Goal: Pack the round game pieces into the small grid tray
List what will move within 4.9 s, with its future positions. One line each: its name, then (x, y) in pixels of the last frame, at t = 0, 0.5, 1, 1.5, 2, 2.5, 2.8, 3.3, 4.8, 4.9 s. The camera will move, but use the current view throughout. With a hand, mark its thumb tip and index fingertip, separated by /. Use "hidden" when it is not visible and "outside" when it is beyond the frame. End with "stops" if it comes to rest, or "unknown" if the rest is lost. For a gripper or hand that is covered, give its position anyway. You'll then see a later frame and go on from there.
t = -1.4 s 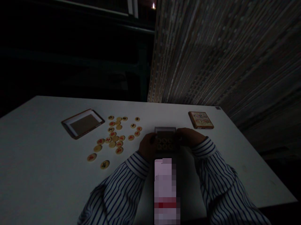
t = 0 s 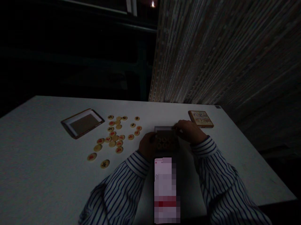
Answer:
round wooden game piece with dark character: (105, 164) (105, 164) (105, 164) (105, 164) (105, 164) (106, 165) (104, 166) (107, 158) (167, 127) (166, 128)
left hand: (157, 138)/(157, 134) (156, 137)/(157, 134) (143, 144)/(144, 140) (95, 168)/(94, 159) (103, 174)/(102, 165) (103, 171)/(105, 164) (102, 170)/(105, 164) (105, 165)/(107, 156) (164, 131)/(165, 127) (163, 130)/(165, 128)
right hand: (177, 132)/(174, 131) (179, 126)/(176, 126) (177, 130)/(174, 130) (151, 152)/(149, 150) (116, 165)/(118, 162) (107, 166)/(111, 162) (103, 167)/(108, 163) (108, 163)/(109, 157) (168, 130)/(167, 127) (168, 130)/(166, 128)

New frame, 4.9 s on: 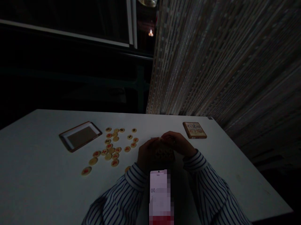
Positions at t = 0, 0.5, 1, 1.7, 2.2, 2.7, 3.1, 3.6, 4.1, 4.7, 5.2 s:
left hand: (158, 142)/(160, 140) (158, 143)/(159, 143) (159, 143)/(159, 143) (159, 143)/(160, 143) (157, 142)/(158, 143) (157, 143)/(158, 142) (158, 143)/(159, 142) (159, 144)/(159, 144) (159, 143)/(160, 143) (158, 143)/(159, 143) (154, 143)/(154, 142)

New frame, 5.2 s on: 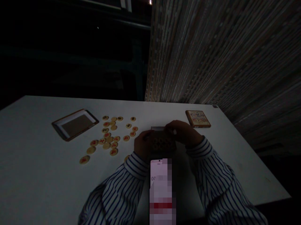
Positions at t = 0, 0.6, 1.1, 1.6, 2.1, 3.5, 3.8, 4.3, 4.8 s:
left hand: (154, 133)/(154, 131) (152, 136)/(154, 131) (152, 137)/(154, 131) (152, 137)/(155, 131) (152, 137)/(154, 131) (152, 137)/(154, 132) (153, 137)/(154, 132) (153, 137)/(154, 132) (152, 149)/(152, 143)
right hand: (169, 133)/(166, 131) (173, 134)/(171, 132) (173, 136)/(171, 134) (173, 136)/(171, 134) (173, 136)/(171, 134) (173, 136)/(172, 135) (173, 136)/(171, 134) (176, 127)/(175, 126) (178, 149)/(177, 136)

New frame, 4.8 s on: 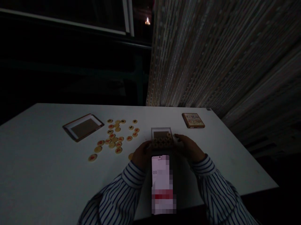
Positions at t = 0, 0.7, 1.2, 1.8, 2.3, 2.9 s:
left hand: (153, 147)/(153, 142) (155, 151)/(155, 145) (154, 150)/(154, 144) (127, 151)/(127, 147) (105, 165)/(107, 161) (85, 151)/(90, 149)
right hand: (176, 146)/(175, 135) (173, 147)/(168, 141) (172, 147)/(169, 139) (179, 142)/(178, 138) (161, 149)/(158, 146) (149, 145)/(146, 143)

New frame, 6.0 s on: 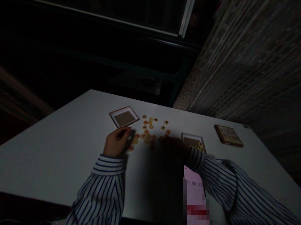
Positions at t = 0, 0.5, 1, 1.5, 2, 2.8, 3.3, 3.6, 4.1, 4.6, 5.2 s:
round wooden game piece with dark character and plain back: (135, 141) (135, 141) (135, 140) (130, 132) (128, 133) (143, 136) (161, 139) (170, 138) (182, 138) (191, 138) (193, 137)
left hand: (131, 130)/(131, 129) (132, 136)/(132, 135) (136, 143)/(135, 138) (131, 134)/(130, 129) (127, 134)/(128, 130) (143, 139)/(143, 132) (162, 141)/(160, 134) (172, 141)/(169, 134) (187, 141)/(181, 135) (197, 140)/(192, 135) (196, 137)/(194, 134)
right hand: (162, 149)/(160, 145) (162, 149)/(160, 144) (161, 149)/(159, 144) (162, 147)/(160, 140) (161, 147)/(159, 141) (174, 141)/(171, 135) (196, 136)/(192, 131) (202, 138)/(198, 135) (202, 141)/(199, 139) (206, 142)/(202, 139) (206, 141)/(202, 139)

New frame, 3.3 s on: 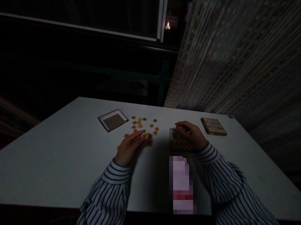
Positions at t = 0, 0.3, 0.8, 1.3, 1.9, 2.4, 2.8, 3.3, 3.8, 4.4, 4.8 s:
round wooden game piece with dark character and plain back: (145, 135) (154, 134) (165, 132) (175, 132) (178, 130) (179, 130) hidden hidden hidden hidden hidden
left hand: (145, 137)/(145, 131) (155, 136)/(154, 130) (169, 135)/(166, 130) (179, 133)/(176, 129) (180, 130)/(179, 129) (180, 130)/(182, 130) (178, 129)/(180, 129) (178, 130)/(179, 129) (173, 132)/(172, 129) stops
right hand: (178, 129)/(175, 126) (183, 130)/(181, 128) (186, 134)/(183, 132) (189, 134)/(186, 132) (190, 133)/(187, 132) (183, 136)/(180, 129) (180, 132)/(177, 129) (182, 133)/(180, 128) (187, 135)/(183, 131) (185, 136)/(184, 136) (184, 136)/(184, 136)

